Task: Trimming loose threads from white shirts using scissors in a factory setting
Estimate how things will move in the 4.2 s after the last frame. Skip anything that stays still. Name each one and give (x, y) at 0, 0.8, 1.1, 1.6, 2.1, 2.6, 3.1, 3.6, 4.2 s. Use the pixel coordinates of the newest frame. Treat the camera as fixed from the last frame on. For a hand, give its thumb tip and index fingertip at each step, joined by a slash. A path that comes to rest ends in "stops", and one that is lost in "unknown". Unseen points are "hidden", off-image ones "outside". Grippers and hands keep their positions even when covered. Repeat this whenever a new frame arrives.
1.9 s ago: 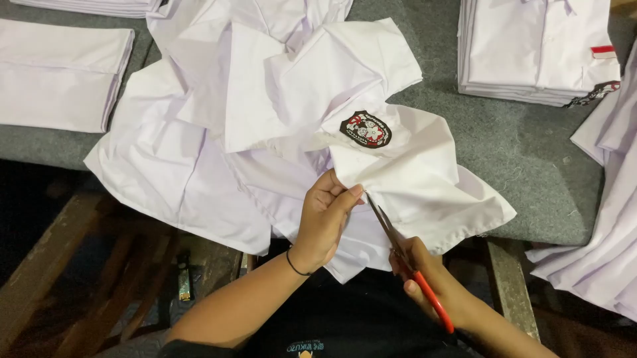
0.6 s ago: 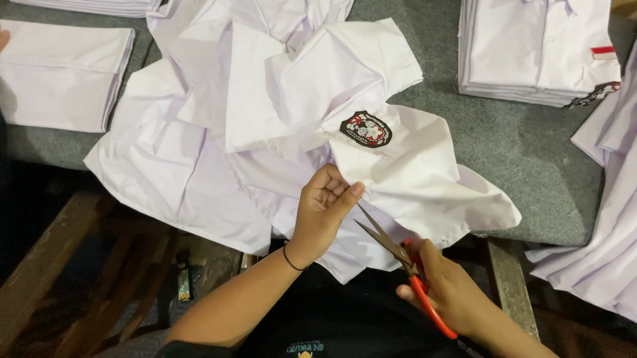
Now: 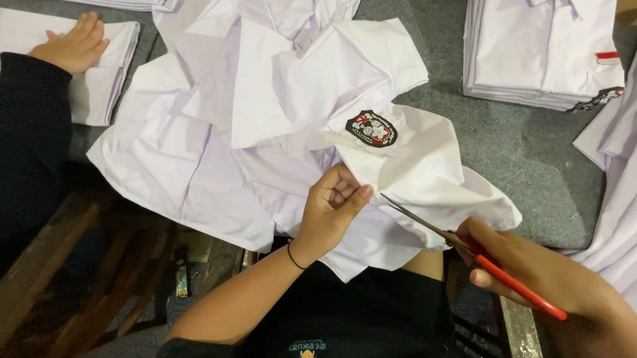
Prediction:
left hand: (369, 190)/(360, 192) (372, 191)/(360, 196) (373, 192)/(358, 196) (372, 191)/(360, 197) (374, 192)/(360, 197) (375, 194)/(360, 201) (374, 195)/(365, 197) (377, 198)/(368, 198) (377, 199)/(366, 205)
right hand: (469, 278)/(470, 261) (482, 270)/(480, 264) (484, 271)/(484, 267) (485, 269)/(482, 267) (485, 266)/(483, 268) (484, 262)/(480, 265) (489, 254)/(484, 263) (494, 253)/(480, 255) (500, 258)/(475, 248)

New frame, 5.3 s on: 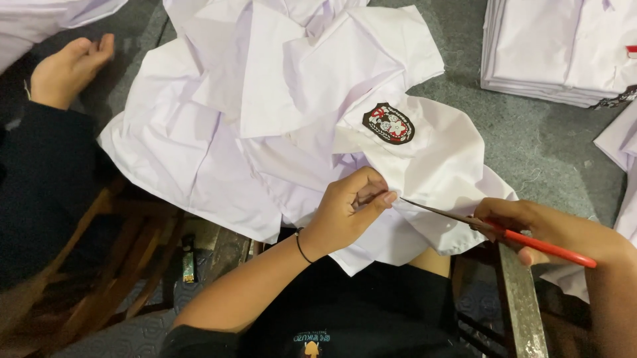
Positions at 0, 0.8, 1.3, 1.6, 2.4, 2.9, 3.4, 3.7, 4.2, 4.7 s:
red-handled scissors: (478, 224) (483, 232) (479, 231) (475, 229) (469, 231) (482, 225) (506, 202) (515, 186) (509, 194) (504, 195)
white shirt with embroidered badge: (348, 130) (350, 128) (350, 128) (348, 130) (349, 129) (350, 130) (359, 126) (370, 123) stops
left hand: (393, 196)/(382, 198) (394, 198)/(385, 194) (392, 199)/(386, 191) (393, 201)/(392, 189) (399, 207)/(390, 191) (400, 209)/(393, 186) (414, 201)/(388, 185) (449, 198)/(423, 176) (440, 199)/(421, 173) (437, 197)/(416, 172)
right hand: (523, 257)/(483, 240) (525, 265)/(496, 251) (524, 258)/(492, 252) (523, 252)/(486, 250) (518, 247)/(460, 246) (536, 236)/(470, 248) (511, 238)/(463, 195) (447, 200)/(477, 179) stops

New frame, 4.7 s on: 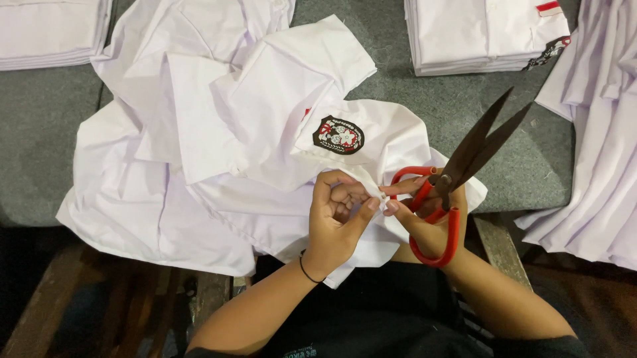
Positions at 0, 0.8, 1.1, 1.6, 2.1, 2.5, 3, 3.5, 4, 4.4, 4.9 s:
red-handled scissors: (444, 182) (437, 231) (444, 221) (444, 225) (447, 224) (447, 225) (447, 220) (445, 215) (437, 210) (445, 212) (445, 211)
white shirt with embroidered badge: (301, 143) (285, 143) stops
left hand: (376, 202)/(351, 182) (338, 186)/(318, 166) (341, 190)/(321, 171) (341, 189)/(324, 172) (342, 191)/(322, 173) (341, 191)/(321, 174) (345, 192)/(331, 181) (350, 194)/(353, 189) (351, 193)/(356, 187) (349, 190)/(347, 182) (350, 188)/(350, 182)
right hand: (393, 201)/(419, 172) (473, 275)/(436, 246) (439, 285)/(451, 208) (437, 285)/(457, 215) (440, 286)/(460, 213) (439, 288)/(461, 214) (441, 281)/(456, 214) (462, 262)/(439, 202) (467, 249)/(434, 204) (467, 255)/(437, 204) (460, 256)/(437, 197)

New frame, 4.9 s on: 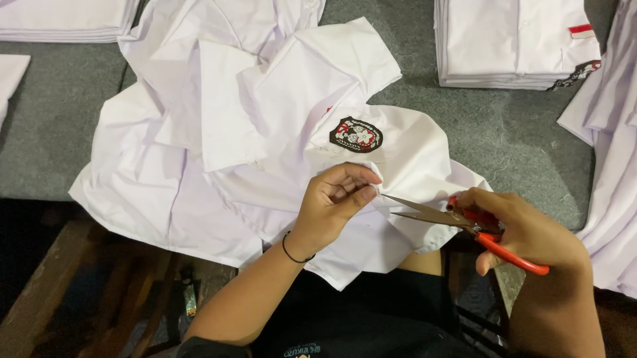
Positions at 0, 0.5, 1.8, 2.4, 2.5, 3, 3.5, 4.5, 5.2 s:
red-handled scissors: (464, 223) (460, 226) (456, 226) (452, 223) (452, 224) (449, 223) (463, 208) (475, 201) (466, 202)
left hand: (375, 191)/(376, 184) (377, 191)/(378, 185) (382, 203)/(387, 191) (387, 206)/(385, 189) (385, 204)/(384, 191) (384, 205)/(387, 193) (379, 195)/(383, 177) (382, 201)/(376, 173) (384, 208)/(366, 184)
right hand: (478, 269)/(455, 208) (481, 271)/(462, 226) (503, 250)/(462, 241) (499, 238)/(452, 240) (502, 236)/(458, 242) (494, 233)/(458, 243) (498, 256)/(459, 209) (457, 220)/(496, 183) (448, 213)/(485, 190)

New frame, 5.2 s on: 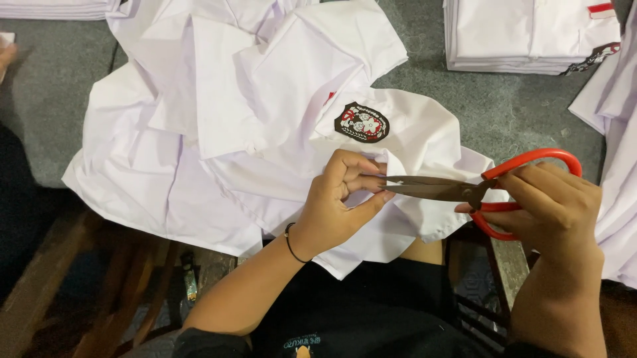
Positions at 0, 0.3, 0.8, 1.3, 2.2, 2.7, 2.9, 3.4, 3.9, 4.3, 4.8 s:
red-handled scissors: (474, 193) (474, 192) (469, 191) (468, 192) (467, 192) (473, 187) (491, 171) (467, 181) (465, 178) (462, 180) (451, 177)
left hand: (388, 199)/(370, 173) (391, 199)/(372, 174) (386, 195)/(370, 171) (383, 194)/(370, 173) (383, 194)/(374, 170) (382, 187)/(389, 162) (388, 191)/(388, 159) (399, 193)/(398, 175) (397, 197)/(398, 175) (404, 200)/(396, 175) (366, 170)/(352, 166)
right hand: (454, 204)/(494, 180) (458, 201)/(491, 180) (456, 196)/(484, 179) (448, 201)/(488, 183) (449, 206)/(485, 180) (453, 209)/(490, 172) (471, 205)/(507, 160) (417, 210)/(440, 180) (413, 200)/(438, 182) (410, 198)/(438, 179) (400, 200)/(435, 162)

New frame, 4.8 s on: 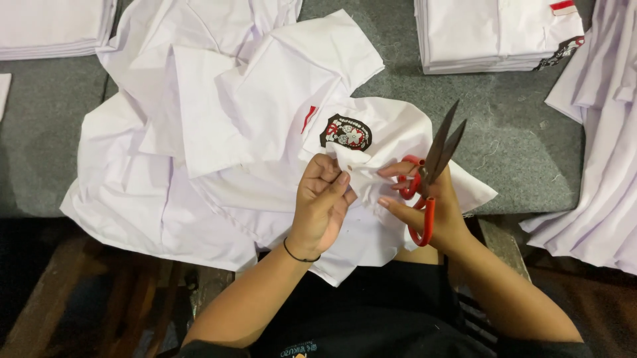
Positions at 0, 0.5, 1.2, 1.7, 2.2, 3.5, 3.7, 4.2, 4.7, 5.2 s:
red-handled scissors: (425, 177) (445, 164) (444, 168) (447, 193) (454, 226) (454, 235) (452, 233) (445, 232) (452, 234) (455, 238)
left hand: (345, 177)/(331, 174) (382, 207)/(367, 209) (380, 201)/(384, 195) (360, 185)/(360, 187) (358, 195)/(350, 200) (363, 199)/(354, 202) (362, 199)/(354, 202) (360, 198)/(352, 203) (359, 198)/(357, 199) (364, 204)/(359, 204)
right hand: (379, 203)/(409, 163) (405, 176)/(425, 154) (393, 188)/(419, 157) (432, 211)/(427, 170) (455, 250)/(455, 241) (455, 260)/(465, 254) (457, 258)/(454, 252) (460, 255)/(445, 246) (466, 261)/(455, 252) (472, 260)/(451, 256)

